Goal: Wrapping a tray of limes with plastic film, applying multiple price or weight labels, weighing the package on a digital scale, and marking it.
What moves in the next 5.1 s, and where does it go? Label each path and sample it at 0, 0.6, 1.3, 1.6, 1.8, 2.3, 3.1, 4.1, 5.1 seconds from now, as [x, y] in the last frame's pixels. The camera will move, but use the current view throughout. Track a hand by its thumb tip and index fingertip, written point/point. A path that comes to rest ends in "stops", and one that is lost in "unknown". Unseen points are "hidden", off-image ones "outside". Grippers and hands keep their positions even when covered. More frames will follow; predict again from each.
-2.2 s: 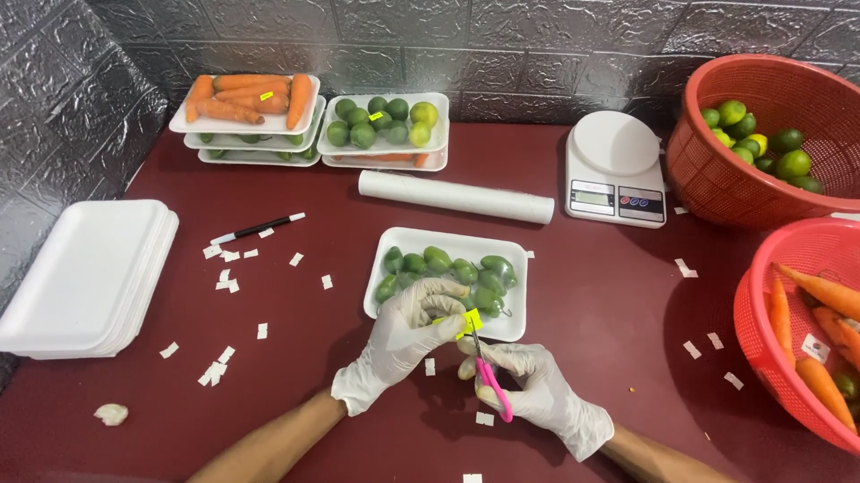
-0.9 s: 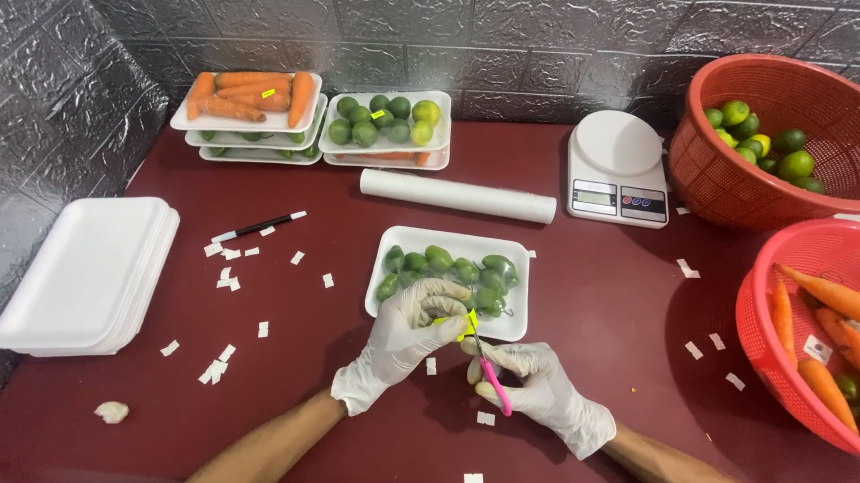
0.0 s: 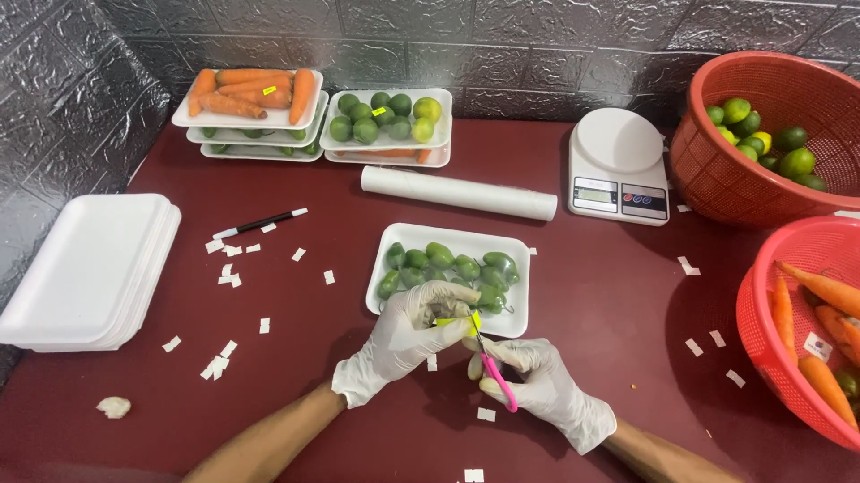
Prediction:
pink-handled scissors: [490, 368] [489, 369] [468, 376] [461, 371] [457, 386] stops
roll of yellow labels: [453, 322] [452, 322] [452, 366] stops
small yellow price label: [476, 319] [470, 325] [453, 289] [454, 288] [449, 282] [444, 277] [486, 331] stops
left hand: [466, 326]/[474, 299] [462, 325]/[473, 315] [445, 293]/[454, 269] [444, 289]/[452, 279] [442, 286]/[448, 274] [436, 281]/[442, 270] [479, 331]/[489, 320] [489, 334]/[495, 325] [488, 338]/[491, 321]
right hand: [480, 381]/[469, 347] [475, 381]/[458, 355] [462, 391]/[477, 372] [461, 395]/[483, 390] [468, 398]/[468, 405] [469, 399]/[462, 398] [491, 339]/[486, 340] [494, 337]/[496, 347] [498, 336]/[492, 341]

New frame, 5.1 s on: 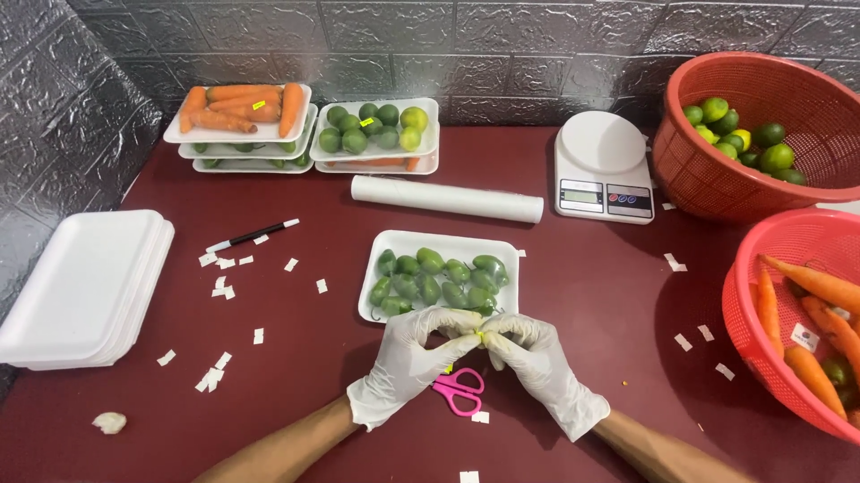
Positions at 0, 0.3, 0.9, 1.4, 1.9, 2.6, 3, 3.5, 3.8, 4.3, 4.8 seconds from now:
small yellow price label: [480, 335] [481, 338] [480, 337] [477, 334] [424, 281] stops
black marker with white end: [253, 235] [253, 235] [253, 235] [253, 235] [253, 235] [253, 235] [253, 235] [258, 234] [286, 215] [490, 359] [512, 317]
left hand: [476, 340]/[478, 322] [477, 340]/[480, 330] [477, 345]/[481, 324] [467, 337]/[474, 329] [421, 281]/[422, 276] [429, 284]/[428, 275] [424, 281]/[425, 281] [302, 226]/[311, 213] [293, 217]/[288, 215] [462, 347]/[485, 342] [362, 240]/[349, 245]
right hand: [487, 337]/[482, 343] [487, 337]/[482, 346] [487, 338]/[484, 346] [486, 334]/[483, 344] [480, 343]/[485, 357] [474, 350]/[478, 346] [474, 348]/[470, 346] [479, 346]/[474, 347] [482, 344]/[477, 344] [480, 355]/[472, 297] [508, 316]/[492, 286]

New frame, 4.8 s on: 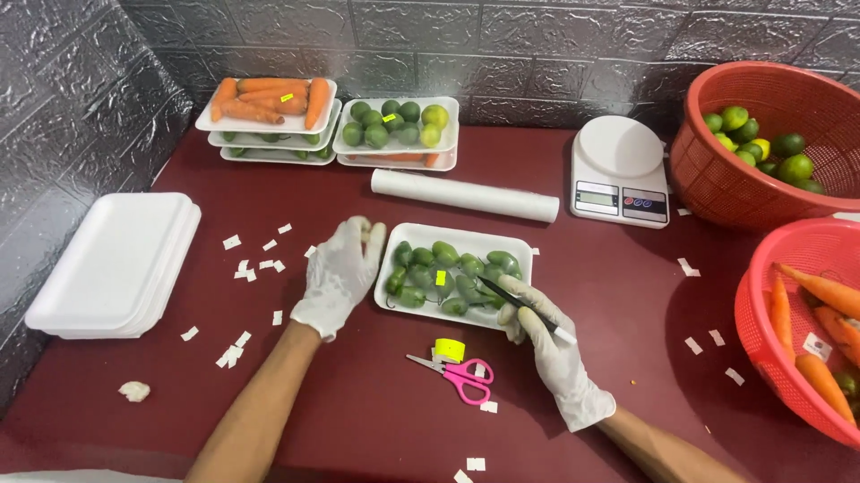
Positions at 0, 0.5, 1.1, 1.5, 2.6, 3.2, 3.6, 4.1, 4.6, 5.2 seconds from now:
small yellow price label: [441, 278] [447, 281] [472, 302] [483, 323] [483, 321] [483, 323] [482, 323] [483, 323] [493, 294] [493, 311]
wrapped white tray of green produce: [454, 276] [458, 276] [484, 304] [493, 325] [494, 324] [495, 325] [494, 325] [494, 325] [502, 303] [506, 323]
black marker with white end: [525, 309] [544, 299] [556, 304] [545, 313] [542, 306] [539, 303] [536, 302] [540, 305] [567, 287] [561, 292]
left hand: [381, 231]/[367, 236] [390, 231]/[395, 232] [423, 257]/[432, 248] [438, 277]/[445, 265] [438, 278]/[446, 265] [436, 280]/[444, 268] [438, 280]/[444, 268] [437, 277]/[447, 263] [443, 265]/[460, 261] [441, 272]/[463, 279]
right hand: [520, 309]/[506, 280] [522, 296]/[515, 271] [511, 312]/[518, 293] [497, 326]/[500, 313] [496, 320]/[491, 311] [493, 314]/[491, 309] [495, 318]/[493, 312] [496, 321]/[491, 309] [516, 294]/[514, 286] [508, 300]/[508, 292]

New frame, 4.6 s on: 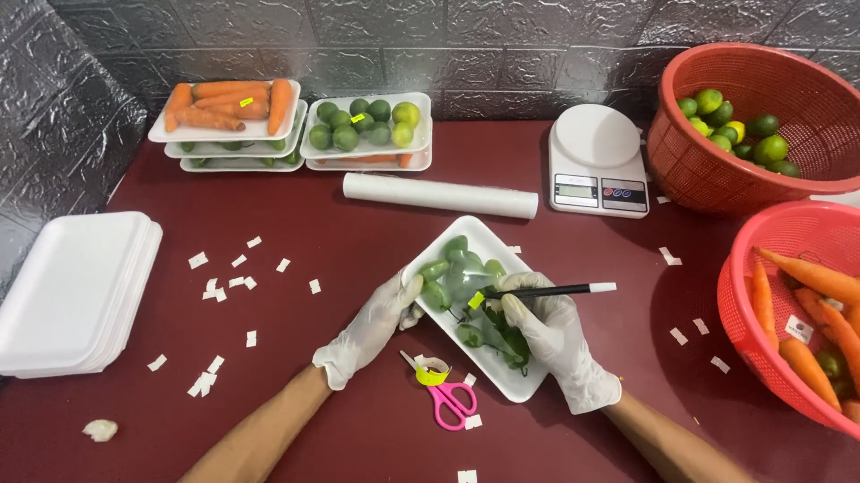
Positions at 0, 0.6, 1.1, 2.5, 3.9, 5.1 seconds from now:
wrapped white tray of green produce: [485, 307] [491, 327] stops
black marker with white end: [550, 291] [545, 297] [541, 303] stops
left hand: [422, 273]/[440, 265] [421, 278]/[445, 283] [420, 278]/[442, 293] [417, 278]/[442, 281] stops
right hand: [498, 298]/[496, 289] [491, 305]/[491, 297] [489, 315]/[487, 304] [487, 316]/[488, 306] [483, 315]/[482, 309] [489, 311]/[487, 304]

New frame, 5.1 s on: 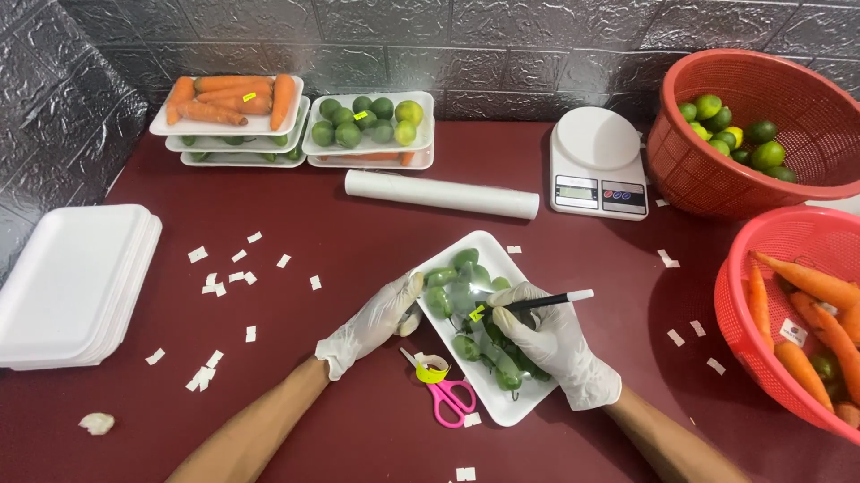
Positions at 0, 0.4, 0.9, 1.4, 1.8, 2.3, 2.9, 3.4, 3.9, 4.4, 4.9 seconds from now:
small yellow price label: [477, 313] [476, 312] [476, 313] [477, 313] [478, 313] [477, 313] [454, 301] [398, 230] [449, 241] [439, 184] [483, 121]
wrapped white tray of green produce: [489, 325] [488, 326] [488, 325] [489, 325] [490, 325] [490, 325] [474, 312] [428, 234] [469, 240] [466, 181] [497, 126]
black marker with white end: [539, 301] [537, 303] [537, 302] [541, 299] [543, 297] [545, 296] [578, 293] [568, 290] [585, 277] [537, 298] [541, 297]
left hand: [417, 275]/[445, 277] [418, 275]/[448, 276] [419, 275]/[449, 278] [418, 276]/[448, 281] [415, 276]/[443, 274] [417, 273]/[447, 275] [393, 251]/[410, 286] [344, 240]/[352, 254] [379, 247]/[410, 262] [381, 211]/[401, 215] [427, 145]/[437, 148]
right hand: [490, 310]/[488, 302] [489, 311]/[488, 306] [489, 308]/[488, 301] [490, 309]/[491, 303] [493, 304]/[493, 300] [494, 304]/[495, 299] [527, 283]/[528, 274] [530, 272]/[531, 252] [545, 254]/[539, 251] [514, 283]/[492, 277] [520, 278]/[494, 280]

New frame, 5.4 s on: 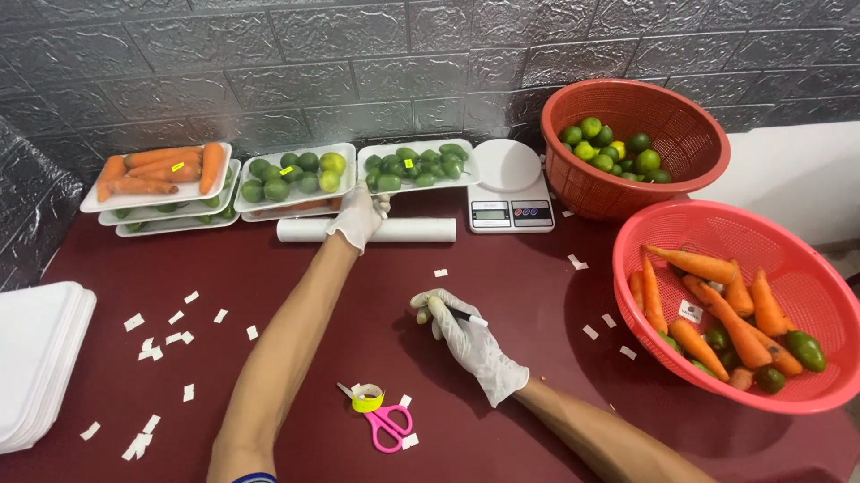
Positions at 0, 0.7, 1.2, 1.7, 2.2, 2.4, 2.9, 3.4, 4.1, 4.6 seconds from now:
roll of plastic film: [367, 229] [367, 229] [367, 229] [353, 242] [360, 237] [360, 237] [360, 237] [360, 237] [358, 236] [350, 254]
left hand: [363, 184]/[374, 182] [363, 189]/[369, 189] [373, 188]/[376, 185] [378, 190]/[360, 179] [467, 217]/[463, 199] [498, 209]/[467, 208] [496, 230]/[473, 207] [518, 231]/[481, 196] [409, 238]/[415, 207] [352, 297]/[356, 265]
right hand: [435, 299]/[415, 306] [431, 301]/[412, 310] [432, 302]/[414, 311] [432, 302]/[414, 314] [426, 308]/[413, 315] [418, 313]/[413, 308] [419, 318]/[416, 314] [425, 316]/[423, 326] [428, 317]/[415, 310] [442, 303]/[429, 302]

